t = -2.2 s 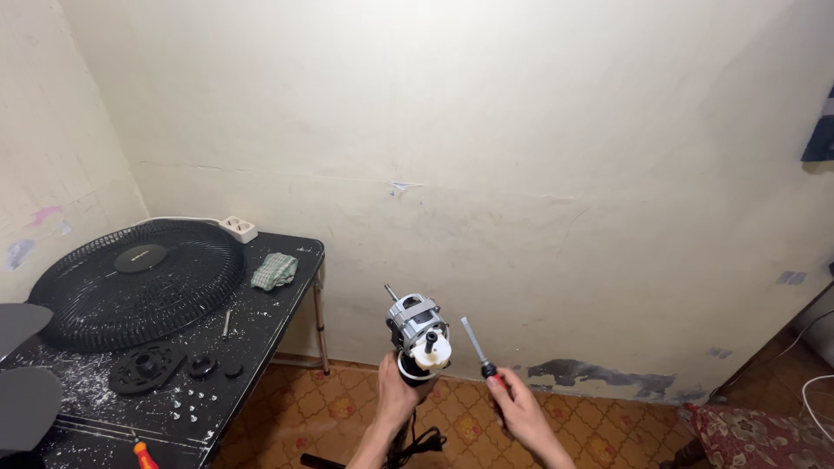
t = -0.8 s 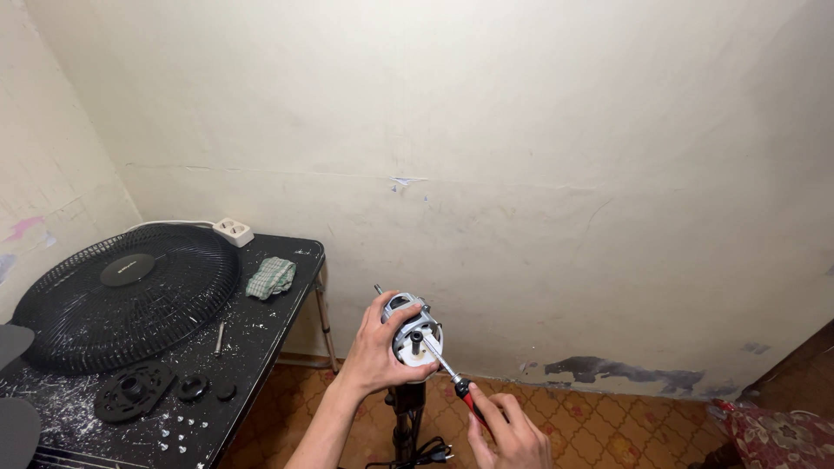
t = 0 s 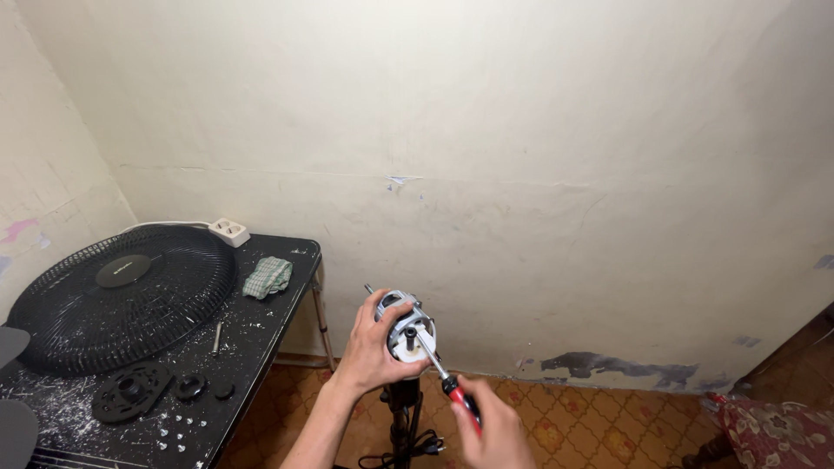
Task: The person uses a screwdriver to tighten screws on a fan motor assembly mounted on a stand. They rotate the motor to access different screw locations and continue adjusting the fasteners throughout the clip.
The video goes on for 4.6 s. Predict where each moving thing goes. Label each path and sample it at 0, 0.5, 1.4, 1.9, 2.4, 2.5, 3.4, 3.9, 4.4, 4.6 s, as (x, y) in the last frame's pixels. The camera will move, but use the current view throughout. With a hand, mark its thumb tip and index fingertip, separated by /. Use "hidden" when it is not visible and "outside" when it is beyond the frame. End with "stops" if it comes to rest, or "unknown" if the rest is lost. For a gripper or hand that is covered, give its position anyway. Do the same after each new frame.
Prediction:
red and black screwdriver: (450, 384) (463, 362) (473, 344) (473, 371) (501, 385) (493, 383) (487, 365) (491, 363) stops
left hand: (425, 361)/(409, 304) (429, 352)/(402, 299) (433, 345)/(399, 304) (428, 363)/(407, 309) (430, 357)/(398, 304) (431, 356)/(405, 306) (449, 350)/(425, 311) stops
right hand: (453, 407)/(457, 384) (481, 394)/(484, 355) (489, 370)/(492, 338) (483, 393)/(481, 373) (507, 391)/(497, 399) (507, 391)/(492, 397) (504, 365)/(500, 385) (504, 365)/(504, 384) (509, 367)/(497, 365) (511, 372)/(493, 368)

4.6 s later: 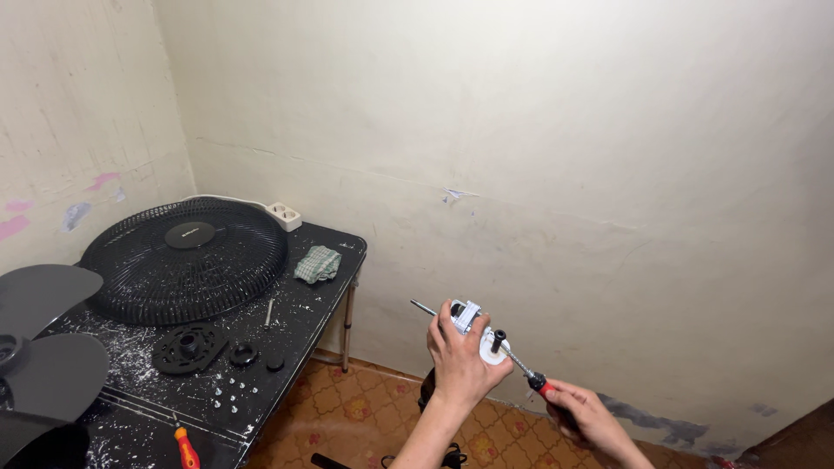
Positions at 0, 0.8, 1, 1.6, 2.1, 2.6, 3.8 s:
red and black screwdriver: (537, 382) (547, 374) (542, 378) (541, 371) (536, 380) (550, 368) (513, 351)
left hand: (506, 358)/(485, 319) (505, 364)/(489, 322) (503, 362)/(488, 321) (506, 365)/(486, 319) (503, 368)/(487, 321) (502, 370)/(485, 318) (503, 345)/(512, 344)
right hand: (552, 392)/(532, 386) (557, 385)/(555, 361) (552, 393)/(556, 363) (551, 379)/(559, 367) (525, 385)/(545, 373) (532, 374)/(527, 341) (514, 369)/(513, 324)

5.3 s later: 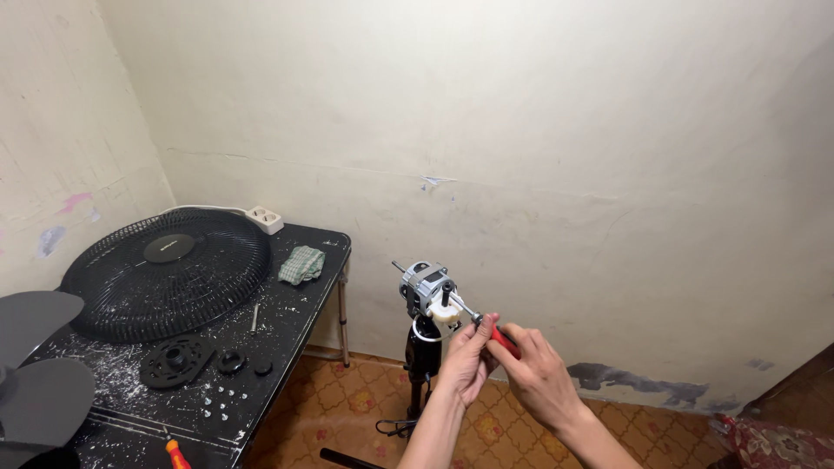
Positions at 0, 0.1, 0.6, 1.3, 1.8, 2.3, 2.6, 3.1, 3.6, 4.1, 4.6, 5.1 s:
red and black screwdriver: (485, 324) (483, 326) (478, 379) (315, 363) (276, 314) (270, 310) (264, 317) stops
silver fan motor on a stand: (429, 289) (429, 289) (429, 289) (443, 320) (442, 314) (441, 311) (441, 312) (443, 312) (446, 321) (455, 323) (458, 320) (467, 320)
left hand: (485, 319)/(497, 319) (489, 325)/(497, 319) (484, 377)/(491, 352) (327, 372)/(330, 356) (284, 318)/(272, 316) (282, 312)/(257, 310) (403, 340)/(368, 291) (467, 357)/(410, 290) (452, 389)/(397, 313) (461, 373)/(455, 352) (433, 356)/(462, 316) (466, 364)/(484, 313)
right hand: (505, 354)/(490, 335) (504, 356)/(502, 330) (509, 358)/(503, 342) (458, 360)/(472, 330) (459, 372)/(476, 350) (456, 375)/(486, 336) (454, 375)/(488, 335) (479, 360)/(471, 351) (472, 347)/(459, 373) (478, 353)/(460, 375) (478, 348)/(459, 367) (492, 348)/(480, 346)

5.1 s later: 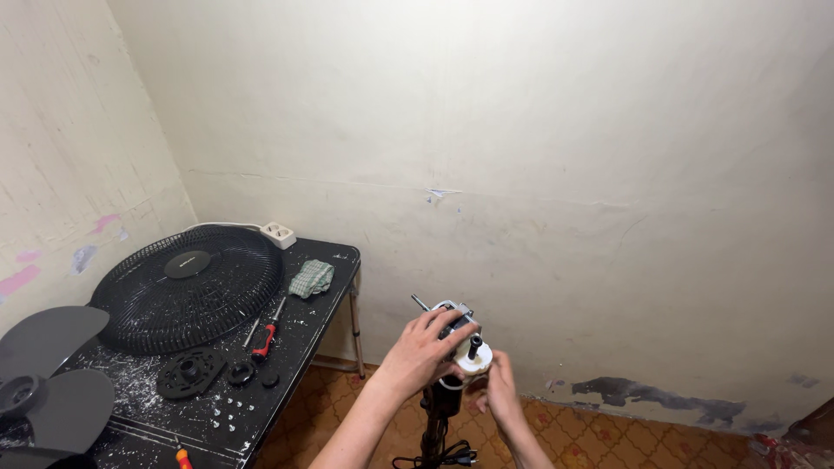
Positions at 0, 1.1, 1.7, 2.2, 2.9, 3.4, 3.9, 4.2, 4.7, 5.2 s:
small orange and red screwdriver: (182, 460) (182, 460) outside (331, 432) (537, 368) (523, 360) (526, 362) (526, 358) (534, 355) (530, 352)
silver fan motor on a stand: (456, 332) (459, 333) (463, 335) (457, 335) (467, 330) (473, 337) (475, 335) stops
left hand: (457, 376)/(473, 325) (443, 384)/(459, 329) outside (339, 433)/(336, 425) (485, 378)/(483, 325) (489, 378)/(491, 333) (488, 357)/(492, 330) (488, 345)/(488, 318) (491, 344)/(484, 322) (492, 346)/(491, 319)
right hand: (489, 360)/(479, 357) (471, 371)/(486, 338) (476, 372)/(493, 337) (502, 390)/(511, 369) (552, 375)/(535, 380) (538, 358)/(523, 366) (543, 364)/(524, 374) (543, 360)/(528, 371) (549, 357)/(536, 366) (533, 363)/(528, 357)

